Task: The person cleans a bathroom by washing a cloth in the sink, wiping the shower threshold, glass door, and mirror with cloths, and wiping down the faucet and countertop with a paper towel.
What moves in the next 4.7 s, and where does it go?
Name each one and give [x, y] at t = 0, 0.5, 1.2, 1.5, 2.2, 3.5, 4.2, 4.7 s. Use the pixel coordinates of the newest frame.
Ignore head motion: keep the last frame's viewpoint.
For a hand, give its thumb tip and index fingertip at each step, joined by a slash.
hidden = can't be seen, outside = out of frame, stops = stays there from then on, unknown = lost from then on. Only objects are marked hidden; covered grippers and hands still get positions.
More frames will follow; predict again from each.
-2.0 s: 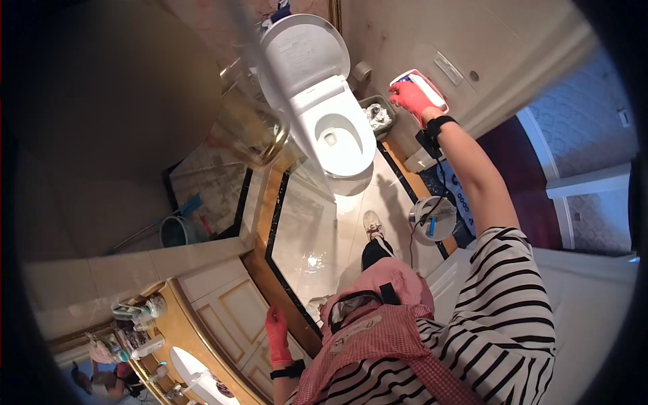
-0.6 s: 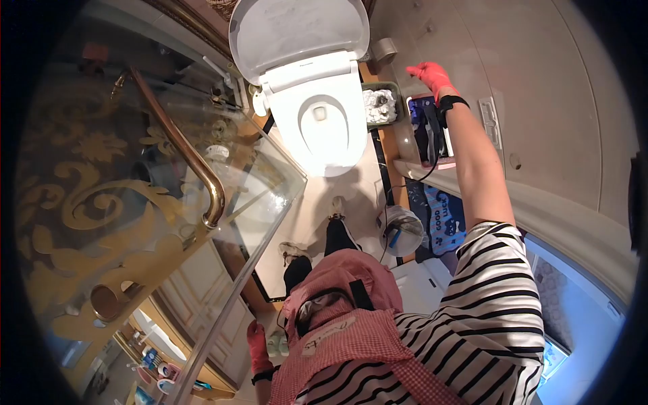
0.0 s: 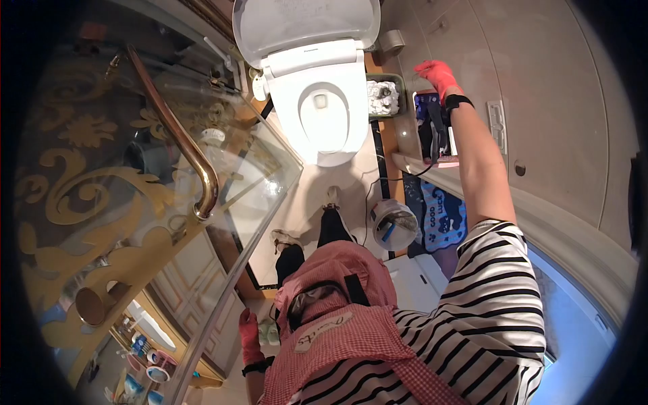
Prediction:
purple cleaning cloth: [158, 338] [158, 338] [158, 338] [158, 338] [158, 338] [158, 338] [163, 323] [150, 316]
left hand: [251, 312]/[248, 307] [254, 311]/[250, 306] [256, 310]/[250, 306] [256, 312]/[252, 306] [236, 268]/[234, 263] [180, 335]/[177, 330] [162, 329]/[162, 330] [154, 324]/[150, 324]
right hand: [418, 71]/[417, 67] [416, 71]/[411, 62] [414, 74]/[417, 59] [416, 76]/[419, 63] [390, 161]/[393, 152] [111, 301]/[112, 296] [155, 331]/[153, 323] [147, 308]/[136, 302]

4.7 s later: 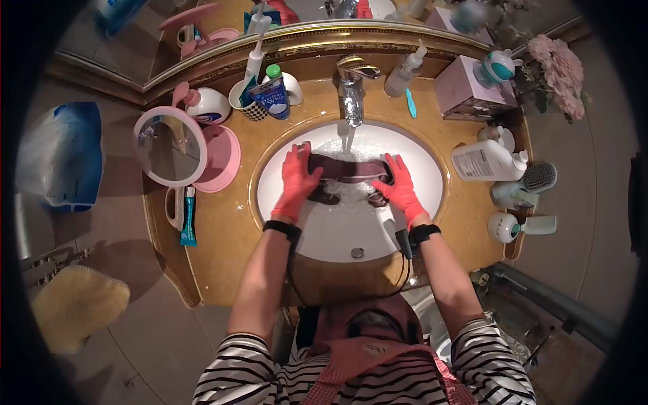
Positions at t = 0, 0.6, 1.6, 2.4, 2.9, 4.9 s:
purple cleaning cloth: [347, 172] [351, 175] [346, 178] [358, 175] [368, 165] [397, 246]
left hand: [322, 170]/[314, 148] [350, 168]/[343, 159] [325, 153]/[316, 149] [367, 177]/[362, 178] [338, 169]/[328, 158] [360, 228]/[369, 202]
right hand: [373, 183]/[386, 155] [365, 175]/[360, 172] [367, 177]/[369, 171] [368, 170]/[364, 163] [391, 169]/[399, 160] [405, 235]/[383, 223]

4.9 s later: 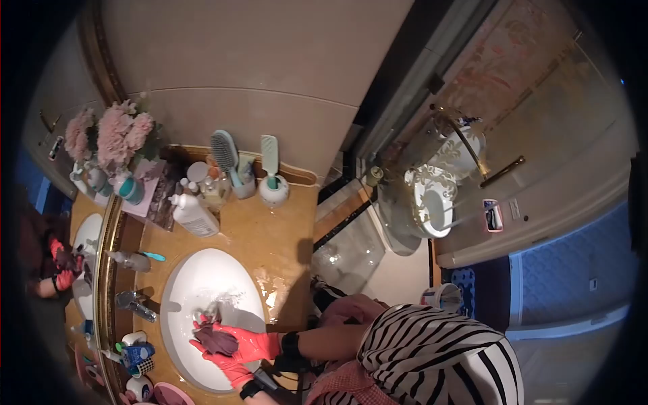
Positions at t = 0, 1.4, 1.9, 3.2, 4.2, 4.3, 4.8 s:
purple cleaning cloth: [216, 339] [236, 353] [232, 342] [233, 287] [242, 287] stops
left hand: [220, 344]/[208, 327] [221, 344]/[227, 335] [213, 325]/[225, 329] [209, 316]/[202, 311] [118, 291]/[128, 281] stops
right hand: [215, 325]/[205, 337] [229, 353]/[229, 360] [242, 362]/[247, 357] [237, 303]/[234, 284] [251, 301]/[243, 281] stops

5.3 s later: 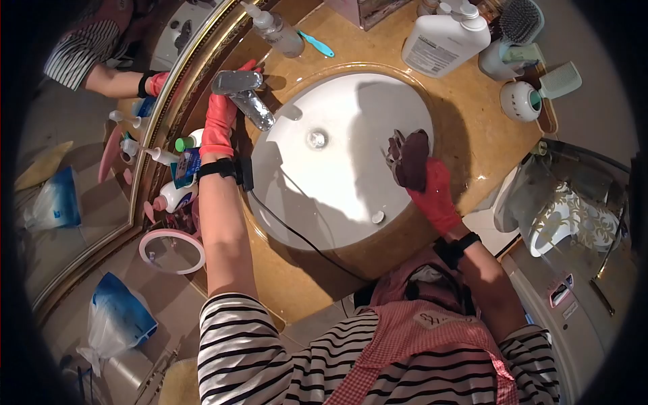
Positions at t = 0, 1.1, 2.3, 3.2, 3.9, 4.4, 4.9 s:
purple cleaning cloth: [410, 159] [410, 159] [411, 162] [346, 230] [545, 190] [563, 165] [542, 137]
left hand: [225, 70]/[249, 62] [323, 133]/[312, 132] [333, 193]/[327, 173] [345, 206]/[342, 213] [547, 194]/[545, 185] [569, 165]/[565, 158] [535, 148]/[535, 141]
right hand: [409, 181]/[421, 158] [410, 180]/[419, 157] [412, 179]/[420, 160] [355, 241]/[354, 234] [548, 189]/[542, 180] [568, 172]/[560, 171] [546, 140]/[543, 132]

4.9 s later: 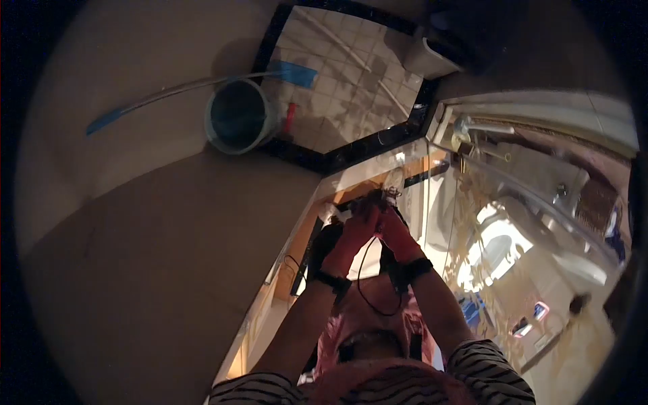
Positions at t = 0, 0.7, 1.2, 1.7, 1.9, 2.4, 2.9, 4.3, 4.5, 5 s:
purple cleaning cloth: [379, 199] [382, 86] [326, 137] [363, 86] [308, 106] [385, 115] [346, 117] [389, 100] [399, 85] [349, 128]
left hand: [377, 217]/[376, 204] [375, 201]/[372, 194] [376, 205]/[372, 198] [375, 200]/[372, 194] [371, 197]/[368, 191] [376, 203]/[374, 198] [376, 202]/[374, 197] [375, 196]/[374, 189] [370, 193]/[368, 185] [376, 200]/[376, 195]
right hand: [368, 218]/[368, 201] [372, 86]/[381, 75] [333, 141]/[330, 141] [358, 87]/[354, 80] [311, 113]/[306, 111] [388, 119]/[392, 119] [340, 126]/[335, 123] [392, 91]/[392, 79] [395, 74]/[401, 63] [347, 132]/[339, 128]

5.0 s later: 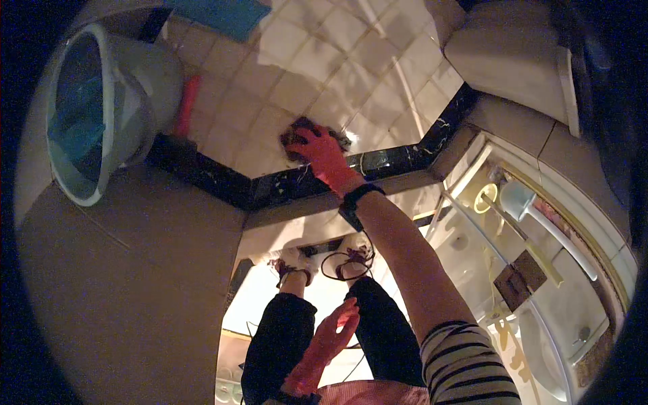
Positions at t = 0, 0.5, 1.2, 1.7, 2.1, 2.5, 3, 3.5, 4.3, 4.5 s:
purple cleaning cloth: [311, 140] [443, 171] [348, 336] outside outside hidden hidden hidden outside outside
blue flat mop with metal handle: [116, 14] [116, 14] [116, 14] [116, 14] [116, 14] [116, 14] hidden hidden outside outside
left hand: [354, 315]/[353, 299] [353, 315]/[351, 302] outside unknown
right hand: [306, 148]/[291, 138] [447, 177]/[445, 165] outside unknown

